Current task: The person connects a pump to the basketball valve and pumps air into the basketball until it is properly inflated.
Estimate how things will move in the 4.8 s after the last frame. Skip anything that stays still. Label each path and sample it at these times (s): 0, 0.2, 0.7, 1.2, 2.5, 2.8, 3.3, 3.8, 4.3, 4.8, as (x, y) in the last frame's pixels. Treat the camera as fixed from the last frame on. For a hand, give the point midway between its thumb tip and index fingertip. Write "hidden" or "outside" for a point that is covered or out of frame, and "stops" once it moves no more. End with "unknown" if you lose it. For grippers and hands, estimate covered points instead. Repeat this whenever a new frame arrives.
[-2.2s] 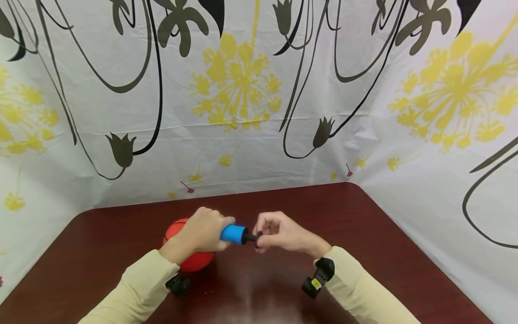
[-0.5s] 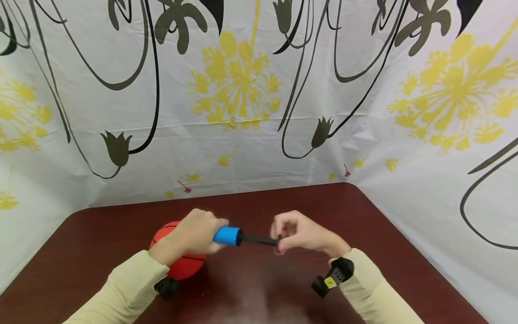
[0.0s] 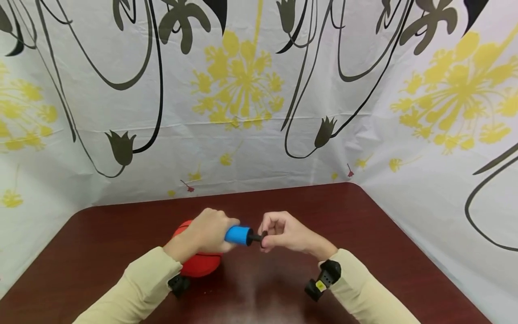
blue and black hand pump: (235, 234) (231, 233) (236, 232) (228, 231) (224, 236) (236, 235) (227, 232) (234, 234) (232, 235) (223, 231)
small orange basketball: (197, 248) (184, 246) (201, 244) (179, 243) (181, 246) (188, 239) (183, 241) (185, 242) (187, 236) (178, 237)
left hand: (239, 239) (234, 237) (240, 237) (232, 235) (228, 238) (236, 236) (232, 236) (236, 236) (234, 235) (228, 233)
right hand: (270, 242) (290, 243) (272, 244) (292, 246) (300, 251) (272, 246) (301, 247) (281, 242) (268, 246) (298, 244)

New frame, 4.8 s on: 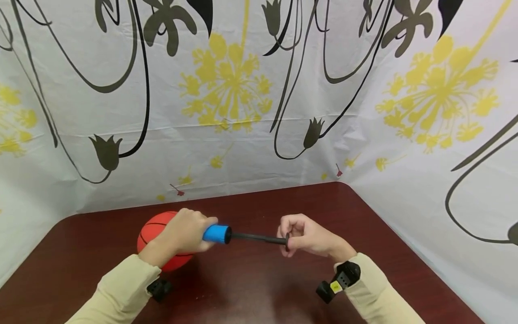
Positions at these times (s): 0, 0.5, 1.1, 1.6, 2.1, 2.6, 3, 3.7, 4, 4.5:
blue and black hand pump: (213, 233) (226, 231) (218, 230) (209, 234) (214, 234) (217, 240) (206, 236) (205, 237) (221, 244) (212, 239)
small orange basketball: (167, 241) (174, 238) (173, 247) (156, 245) (165, 248) (171, 251) (154, 250) (154, 251) (174, 257) (160, 252)
left hand: (219, 235) (228, 233) (224, 234) (214, 237) (219, 238) (222, 243) (213, 240) (214, 242) (224, 247) (219, 243)
right hand: (288, 243) (268, 236) (255, 234) (273, 241) (280, 241) (254, 247) (278, 241) (283, 241) (258, 248) (282, 244)

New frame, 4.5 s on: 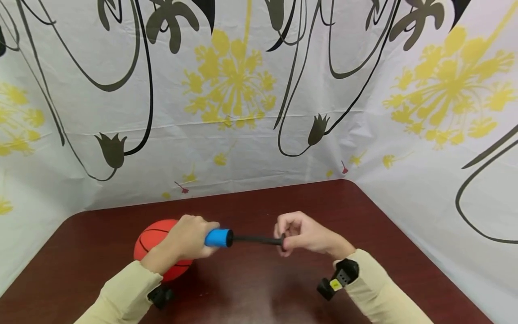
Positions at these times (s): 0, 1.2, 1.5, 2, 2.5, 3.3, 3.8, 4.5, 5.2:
blue and black hand pump: (215, 238) (228, 236) (222, 238) (225, 236) (226, 239) (226, 239) (227, 240) (223, 241) (220, 242)
small orange basketball: (163, 250) (170, 242) (168, 244) (169, 245) (173, 244) (173, 249) (169, 248) (168, 248) (163, 251)
right hand: (285, 243) (274, 242) (297, 242) (282, 241) (262, 244) (262, 245) (282, 247) (287, 246) (289, 246)

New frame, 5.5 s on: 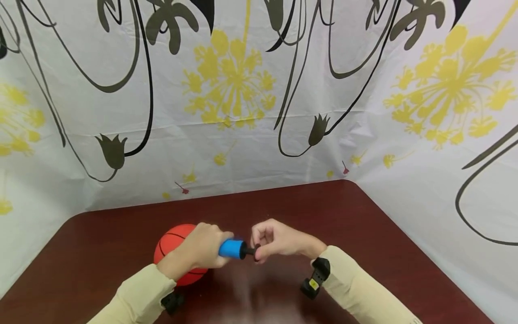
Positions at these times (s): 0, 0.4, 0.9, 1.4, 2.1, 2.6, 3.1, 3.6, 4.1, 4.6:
blue and black hand pump: (228, 248) (220, 243) (230, 241) (231, 245) (230, 241) (215, 239) (221, 246) (227, 248) (210, 240) (221, 243)
small orange basketball: (183, 255) (170, 252) (173, 250) (177, 253) (176, 254) (161, 257) (170, 259) (169, 248) (148, 248) (160, 248)
left hand: (235, 250) (227, 246) (233, 245) (234, 247) (233, 246) (223, 245) (226, 250) (229, 250) (218, 245) (225, 245)
right hand: (267, 253) (296, 248) (276, 246) (269, 249) (272, 245) (290, 244) (272, 250) (264, 256) (286, 247) (273, 248)

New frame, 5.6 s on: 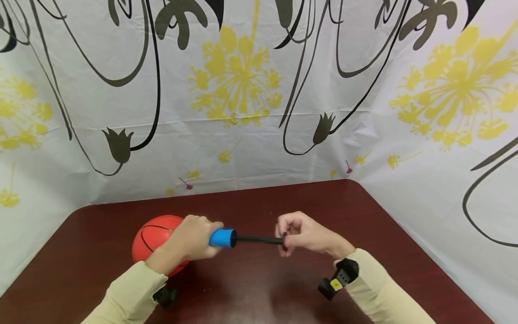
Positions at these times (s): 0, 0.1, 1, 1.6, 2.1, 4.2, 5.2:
blue and black hand pump: (219, 238) (226, 240) (227, 243) (219, 243) (200, 245) (209, 243) (225, 252)
small orange basketball: (162, 246) (169, 250) (179, 251) (162, 253) (139, 259) (149, 262) (167, 259)
left hand: (225, 241) (229, 242) (231, 246) (222, 246) (212, 247) (219, 249) (229, 253)
right hand: (288, 243) (277, 244) (264, 249) (264, 250) (280, 247) unknown

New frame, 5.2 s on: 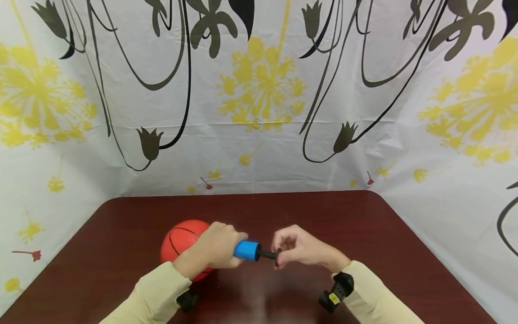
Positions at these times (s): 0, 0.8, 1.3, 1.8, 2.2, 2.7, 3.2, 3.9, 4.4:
blue and black hand pump: (243, 249) (240, 250) (228, 244) (238, 245) (242, 249) (230, 246) (240, 251) (237, 245) (236, 242)
small orange basketball: (189, 251) (188, 257) (167, 246) (183, 250) (187, 251) (174, 252) (185, 256) (177, 246) (176, 242)
left hand: (246, 252) (245, 254) (233, 249) (242, 249) (244, 253) (237, 251) (243, 256) (237, 247) (236, 245)
right hand: (286, 259) (276, 258) (299, 255) (290, 255) (281, 258) (300, 256) (285, 259) (277, 254) (276, 254)

